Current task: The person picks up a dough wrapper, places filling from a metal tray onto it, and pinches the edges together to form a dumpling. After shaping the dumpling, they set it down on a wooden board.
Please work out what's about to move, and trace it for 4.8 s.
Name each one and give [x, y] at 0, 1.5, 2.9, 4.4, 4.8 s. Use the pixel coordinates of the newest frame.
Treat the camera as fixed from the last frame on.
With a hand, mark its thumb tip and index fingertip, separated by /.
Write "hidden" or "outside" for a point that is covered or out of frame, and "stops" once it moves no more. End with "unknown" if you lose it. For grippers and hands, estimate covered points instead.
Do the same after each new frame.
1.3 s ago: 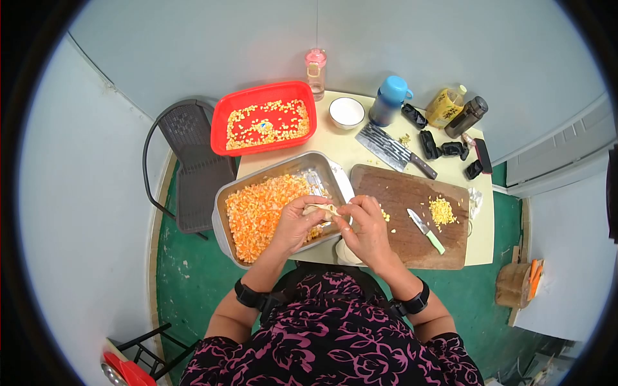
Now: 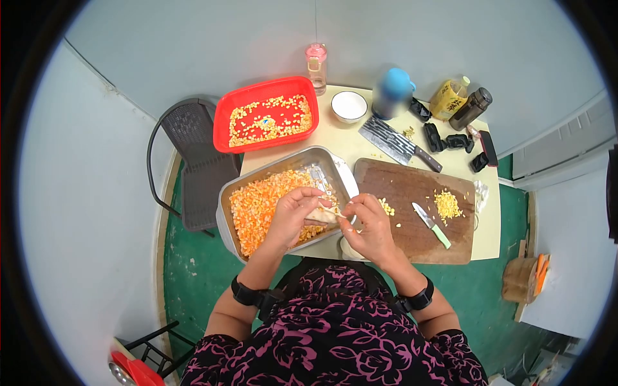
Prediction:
filled dough dumpling: [324, 214] [330, 226] [330, 221] [334, 208] [337, 208]
left hand: [314, 200]/[321, 195] [329, 220]/[337, 219] [330, 224]/[338, 212] [336, 215]/[335, 207] [337, 211]/[335, 209]

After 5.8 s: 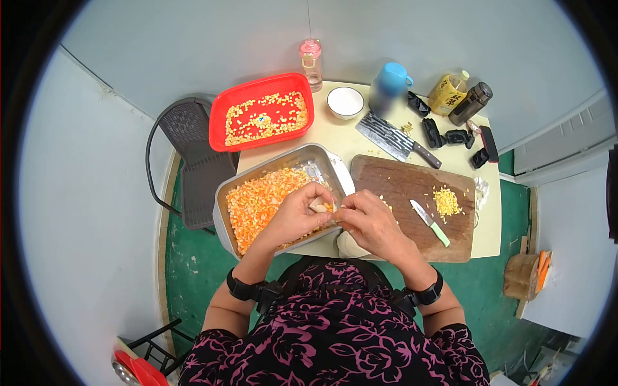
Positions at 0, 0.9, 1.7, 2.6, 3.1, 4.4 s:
left hand: [330, 216]/[331, 201] [329, 221]/[332, 179] [325, 217]/[332, 205] [328, 215]/[332, 202] [327, 215]/[331, 205] [328, 205]/[327, 195]
right hand: [346, 223]/[340, 217] [343, 222]/[339, 218] [347, 219]/[341, 205] [346, 215]/[345, 206] [346, 216]/[345, 207] [351, 210]/[351, 202]

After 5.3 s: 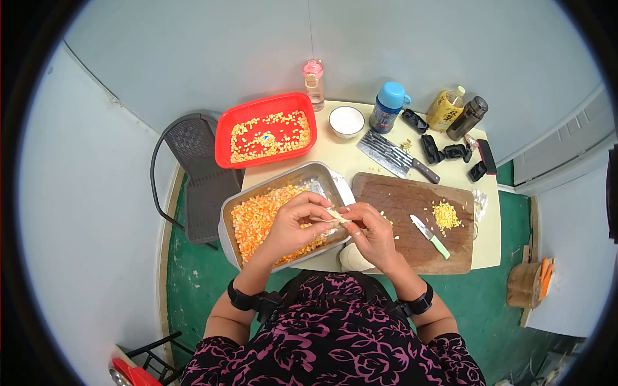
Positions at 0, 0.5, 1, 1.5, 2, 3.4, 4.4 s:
left hand: [327, 226]/[329, 220] [327, 219]/[329, 208] [327, 221]/[330, 213] [328, 221]/[331, 218] [332, 224]/[335, 221] [327, 225]/[331, 204] [331, 224]/[333, 215]

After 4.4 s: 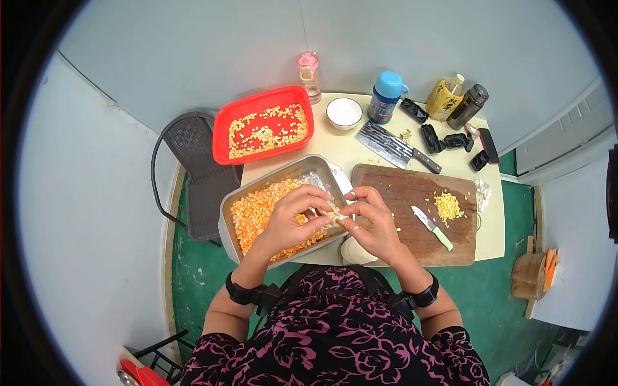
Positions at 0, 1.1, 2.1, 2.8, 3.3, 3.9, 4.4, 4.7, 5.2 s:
filled dough dumpling: [331, 215] [333, 222] [338, 224] [340, 225] [332, 218] [333, 217] [339, 218] stops
left hand: [327, 217]/[328, 209] [329, 219]/[331, 217] [330, 224]/[337, 220] [332, 226]/[338, 224] [330, 227]/[333, 209] [331, 223]/[338, 211] [332, 222]/[336, 198] [334, 223]/[337, 201] [329, 218]/[337, 210]

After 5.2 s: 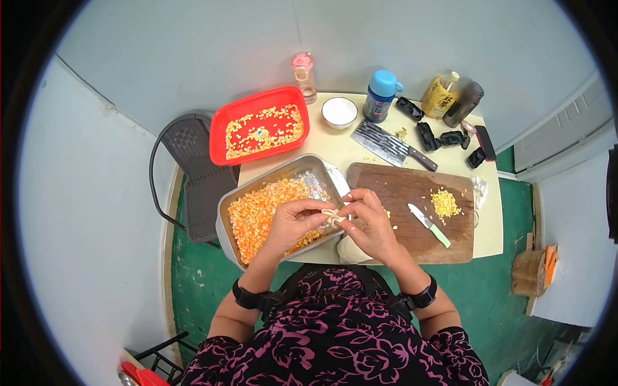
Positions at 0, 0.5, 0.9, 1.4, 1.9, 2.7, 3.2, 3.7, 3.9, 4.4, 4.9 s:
left hand: [323, 215]/[331, 207] [324, 215]/[333, 208] [323, 215]/[331, 203] [323, 214]/[326, 185] [327, 213]/[334, 204] [327, 208]/[333, 205] [329, 210]/[334, 207] [328, 206]/[334, 202] [326, 210]/[334, 206] [325, 209]/[327, 206] [326, 212]/[328, 209]
right hand: [341, 224]/[342, 215] [341, 224]/[341, 209] [342, 223]/[335, 206] [342, 222]/[337, 211] [339, 218]/[340, 210] [342, 219]/[341, 206] [343, 224]/[336, 215] [342, 220]/[339, 216] [344, 221]/[342, 216] [342, 219]/[335, 203] [340, 221]/[334, 208]

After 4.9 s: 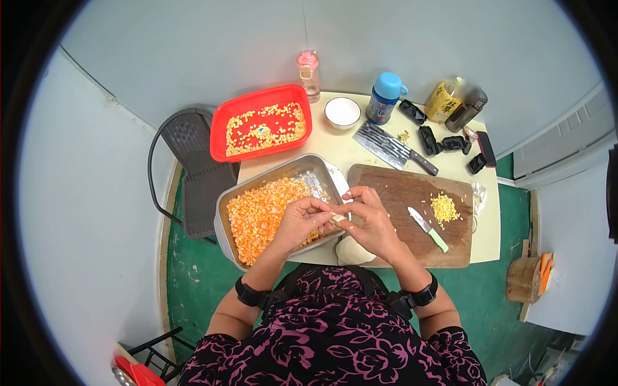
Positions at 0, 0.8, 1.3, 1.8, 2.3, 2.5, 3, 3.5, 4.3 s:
filled dough dumpling: [336, 220] [336, 223] [336, 222] [335, 222] [335, 219] [334, 221] [330, 217] [332, 215] [331, 204]
left hand: [328, 214]/[330, 211] [331, 214]/[332, 210] [331, 215]/[331, 212] [330, 211]/[331, 209] [330, 210]/[336, 208] [329, 210]/[334, 210] [328, 204]/[333, 205] [327, 205]/[332, 204] [320, 203]/[325, 196]
right hand: [342, 224]/[337, 211] [341, 224]/[340, 212] [340, 224]/[340, 213] [340, 223]/[341, 213] [338, 223]/[340, 205] [337, 224]/[340, 207] [335, 221]/[342, 215] [336, 218]/[340, 212] [328, 214]/[337, 193]

